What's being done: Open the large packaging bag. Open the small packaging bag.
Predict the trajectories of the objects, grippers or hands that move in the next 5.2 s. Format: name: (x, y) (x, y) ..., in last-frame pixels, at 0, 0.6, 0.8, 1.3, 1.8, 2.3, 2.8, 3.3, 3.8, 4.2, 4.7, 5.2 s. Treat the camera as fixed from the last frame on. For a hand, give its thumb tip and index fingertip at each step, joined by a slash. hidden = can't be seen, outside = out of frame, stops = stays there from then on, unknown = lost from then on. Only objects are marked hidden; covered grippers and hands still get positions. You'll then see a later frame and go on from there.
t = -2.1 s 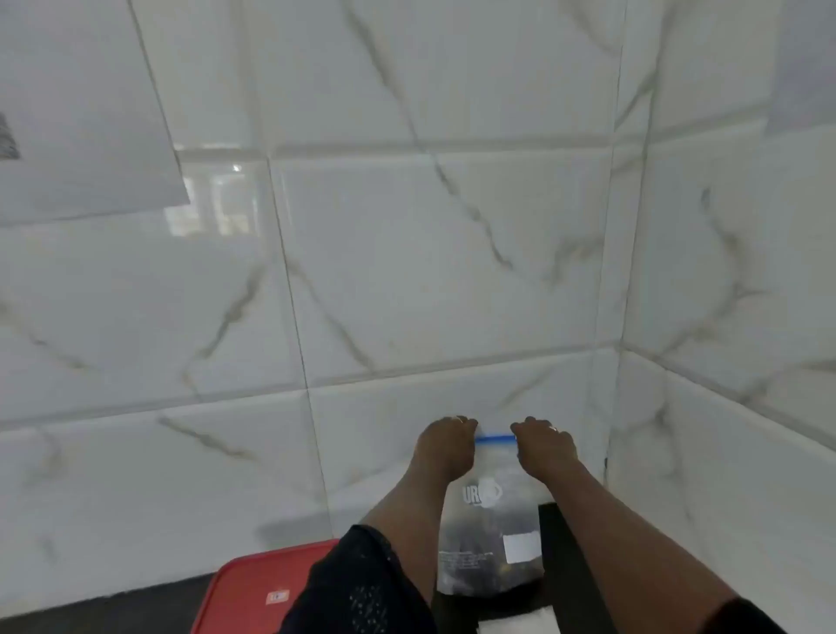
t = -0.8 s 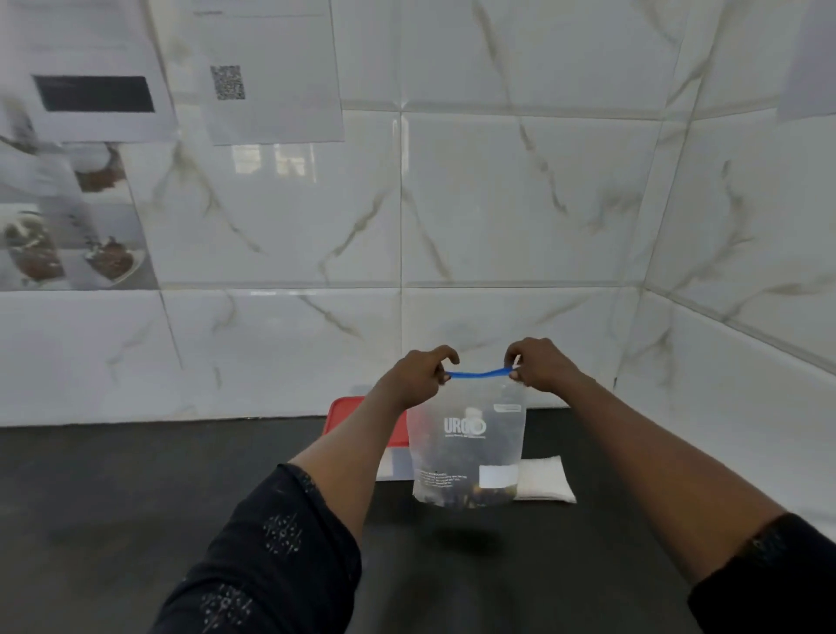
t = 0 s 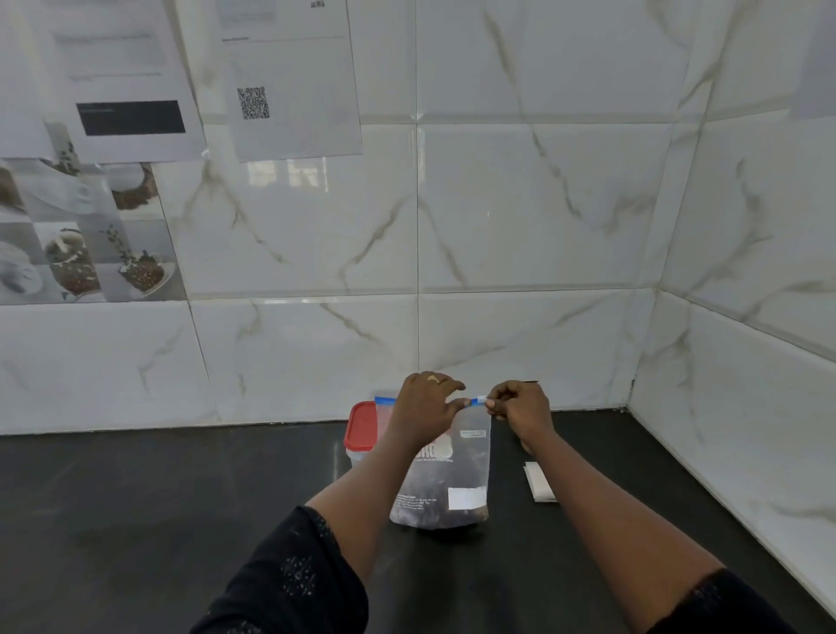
large clear zip bag with blue seal: (447, 471) (444, 456) (432, 446) (430, 458) (433, 462) (423, 455) (422, 481) (449, 473) (517, 464) (483, 470) stops
small clear plastic bag: (539, 481) (539, 481) (539, 481) (539, 481) (539, 481) (539, 481) (539, 481) (539, 481) (539, 481) (539, 481) (560, 482) (571, 450)
left hand: (465, 395)/(461, 385) (426, 388)/(426, 397) (382, 386)/(383, 397) (387, 381)/(381, 403) (419, 415)/(412, 407) (408, 390)/(401, 389) (397, 438)/(397, 430) (478, 424)/(465, 396) (511, 448)/(519, 450) (572, 456)/(561, 458) (556, 490)/(538, 473) (582, 442)/(583, 459)
right hand: (491, 405)/(489, 402) (507, 402)/(491, 394) (506, 404)/(486, 394) (480, 397)/(479, 395) (450, 417)/(446, 407) (446, 414)/(437, 411) (435, 451)/(432, 444) (489, 403)/(490, 403) (573, 452)/(571, 455) (577, 482)/(592, 487) (597, 486)/(594, 484) (583, 465)/(590, 460)

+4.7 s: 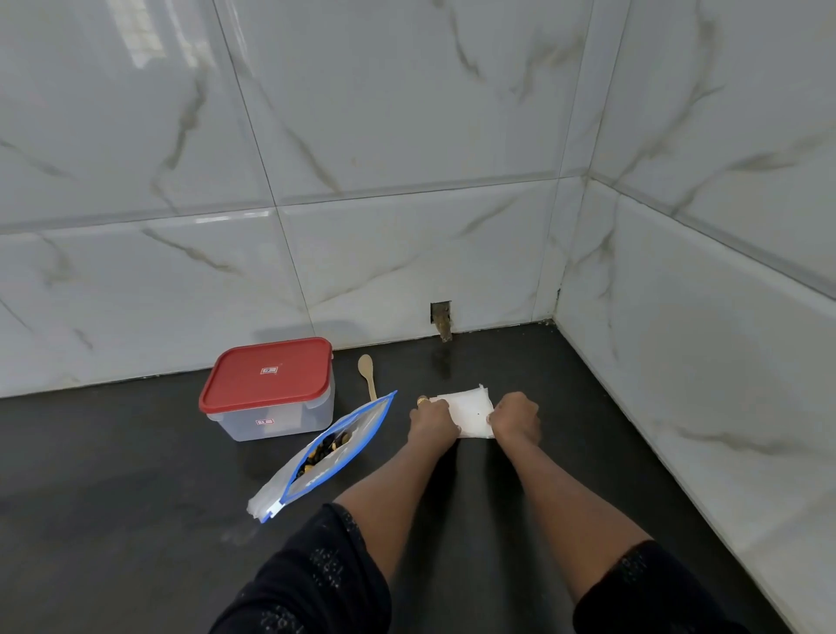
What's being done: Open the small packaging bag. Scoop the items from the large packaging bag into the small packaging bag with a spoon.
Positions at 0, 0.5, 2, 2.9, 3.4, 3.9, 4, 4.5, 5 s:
large clear zip bag with blue seal: (324, 456) (324, 456) (324, 456) (324, 456) (324, 456) (324, 456) (324, 456) (289, 454) (344, 419)
small clear plastic bag: (468, 412) (466, 388) (467, 424) (399, 341) (416, 337) (401, 274) (377, 276) (339, 332) (344, 326)
wooden spoon: (370, 378) (370, 378) (370, 378) (370, 378) (370, 378) (409, 365) (399, 354) (409, 361) (427, 301)
left hand: (456, 425)/(442, 406) (477, 377)/(474, 398) (484, 418)/(477, 384) (424, 349)/(395, 321) (438, 353)/(413, 318) (431, 301)/(402, 256) (403, 310)/(379, 256) (361, 362)/(343, 315) (354, 349)/(345, 326)
right hand: (502, 416)/(500, 412) (476, 404)/(482, 399) (487, 405)/(478, 391) unknown

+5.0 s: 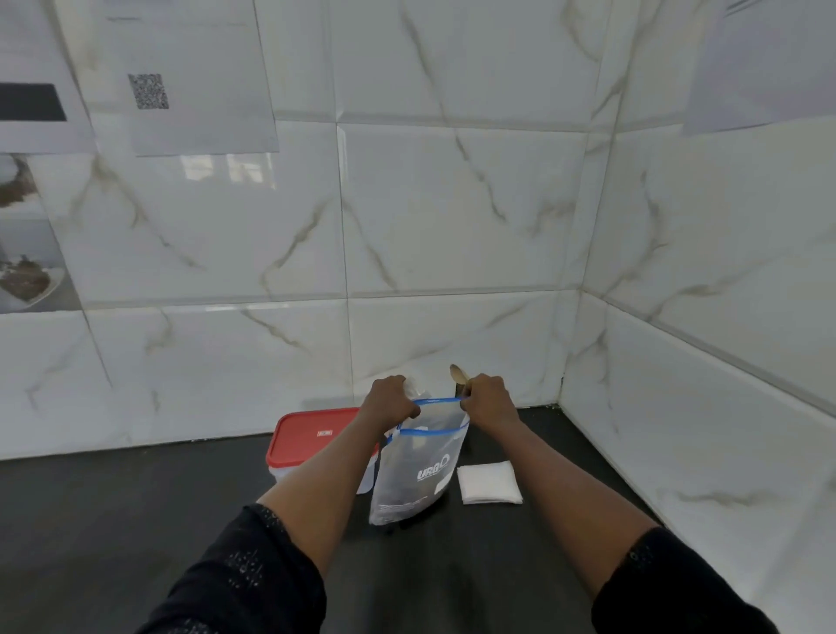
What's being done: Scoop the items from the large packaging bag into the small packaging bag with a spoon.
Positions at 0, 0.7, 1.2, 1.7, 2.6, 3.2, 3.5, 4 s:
large clear zip bag with blue seal: (419, 461) (447, 462) (454, 454) (445, 454) (433, 471) (430, 474) (425, 469) (421, 479)
small clear plastic bag: (409, 391) (448, 425) (440, 419) (441, 423) (435, 426) (433, 429) (428, 428) (424, 433)
wooden spoon: (461, 379) (520, 405) (486, 409) (455, 448) (435, 459) (434, 462) (427, 466) (417, 476)
left hand: (413, 411)/(403, 393) (450, 445)/(445, 414) (444, 435)/(436, 414) (444, 439)/(439, 417) (442, 442)/(438, 414) (439, 445)/(435, 419) (435, 445)/(431, 417) (433, 451)/(429, 419)
right hand: (467, 398)/(464, 397) (469, 465)/(505, 425) (519, 445)/(496, 410) (481, 460)/(464, 452) (432, 459)/(436, 448) (439, 462)/(446, 458) (435, 460)/(439, 463) (427, 462)/(429, 467)

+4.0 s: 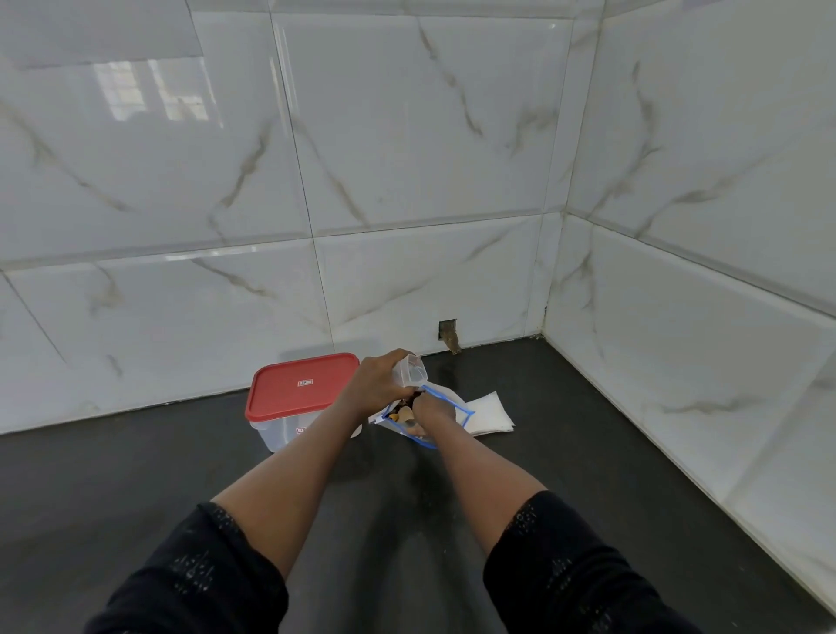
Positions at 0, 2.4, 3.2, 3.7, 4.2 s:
large clear zip bag with blue seal: (410, 418) (417, 427) (404, 435) (395, 436) (411, 422)
small clear plastic bag: (409, 373) (411, 384) (394, 392) (388, 391) (409, 369)
wooden spoon: (406, 416) (413, 424) (380, 428) (376, 430) (402, 420)
left hand: (420, 390)/(413, 358) (423, 403)/(417, 369) (406, 409)/(402, 372) (397, 408)/(393, 372) (418, 388)/(411, 356)
right hand: (415, 401)/(417, 406) (418, 404)/(421, 406) (394, 408)/(405, 407) (390, 412)/(386, 413) (414, 392)/(411, 394)

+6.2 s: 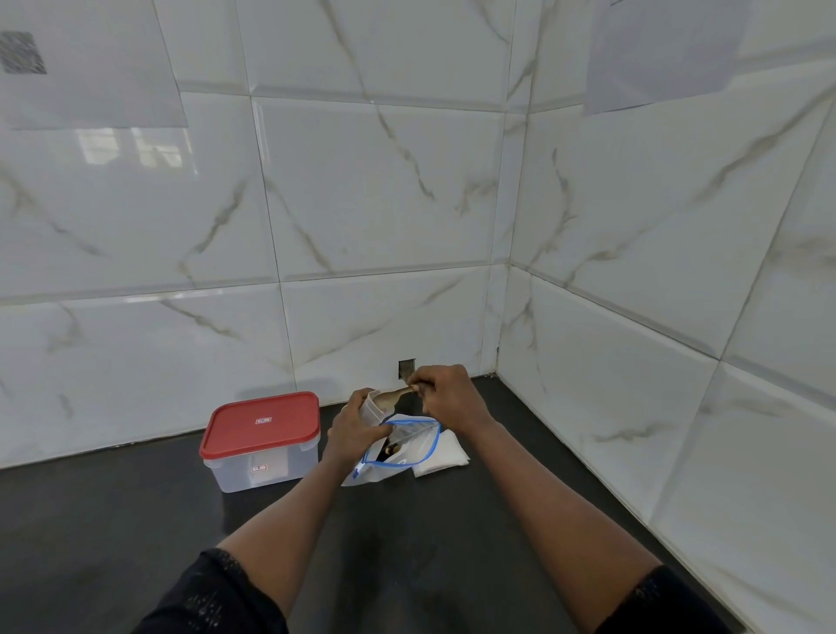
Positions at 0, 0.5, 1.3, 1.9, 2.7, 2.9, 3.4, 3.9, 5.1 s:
large clear zip bag with blue seal: (392, 451) (381, 444) (365, 449) (372, 464) (367, 457) (366, 456) (365, 458) (352, 459) (374, 451)
small clear plastic bag: (375, 408) (371, 402) (364, 410) (374, 422) (362, 417) (361, 419) (355, 422) (341, 420) (364, 412)
wooden spoon: (398, 393) (413, 414) (372, 441) (378, 453) (364, 448) (370, 445) (358, 456) (343, 451) (383, 450)
left hand: (394, 426)/(374, 393) (383, 414)/(373, 394) (375, 424)/(365, 402) (382, 434)/(374, 405) (369, 431)/(362, 400) (373, 432)/(362, 401) (366, 434)/(358, 402) (352, 434)/(344, 404) (377, 424)/(368, 399)
right hand: (422, 383)/(409, 384) (433, 394)/(421, 397) (386, 453)/(382, 438) (386, 444)/(389, 443) (370, 446)/(373, 446) (372, 446)/(378, 442) (365, 449)/(373, 444) (348, 455)/(357, 452) (404, 439)/(402, 441)

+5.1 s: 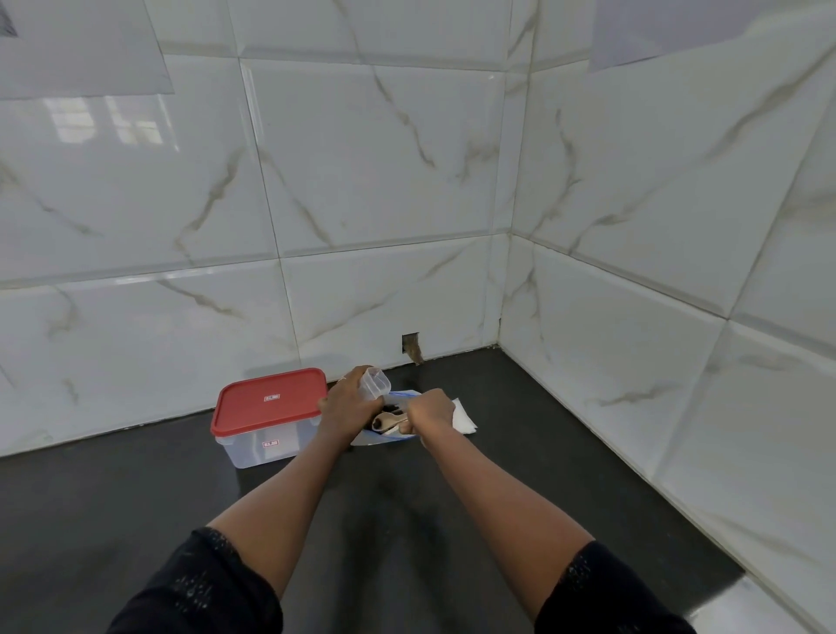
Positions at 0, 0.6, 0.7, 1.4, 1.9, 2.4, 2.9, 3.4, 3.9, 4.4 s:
large clear zip bag with blue seal: (385, 422) (377, 438) (375, 438) (369, 440) (369, 436) (385, 428) (404, 426) (417, 422) stops
small clear plastic bag: (374, 384) (366, 402) (367, 403) (358, 405) (350, 397) (372, 388) (390, 385) (399, 387) (399, 382) (405, 392)
wooden spoon: (393, 421) (370, 441) (369, 439) (355, 440) (354, 433) (376, 431) (412, 420) (440, 414) (464, 387) (429, 367)
left hand: (388, 395)/(377, 372) (377, 417)/(369, 390) (378, 420)/(369, 391) (369, 418)/(360, 387) (368, 412)/(355, 384) (381, 399)/(374, 376) (401, 397)/(393, 377) (408, 401)/(396, 378) (415, 399)/(399, 367) (425, 406)/(400, 370)
right hand: (414, 409)/(411, 412) (388, 426)/(389, 422) (385, 428)/(388, 423) (361, 415)/(375, 421) (368, 419)/(364, 432) (400, 418)/(392, 415) (433, 404)/(431, 405) (473, 406)/(461, 407) (501, 374)/(486, 379) (457, 350)/(440, 351)

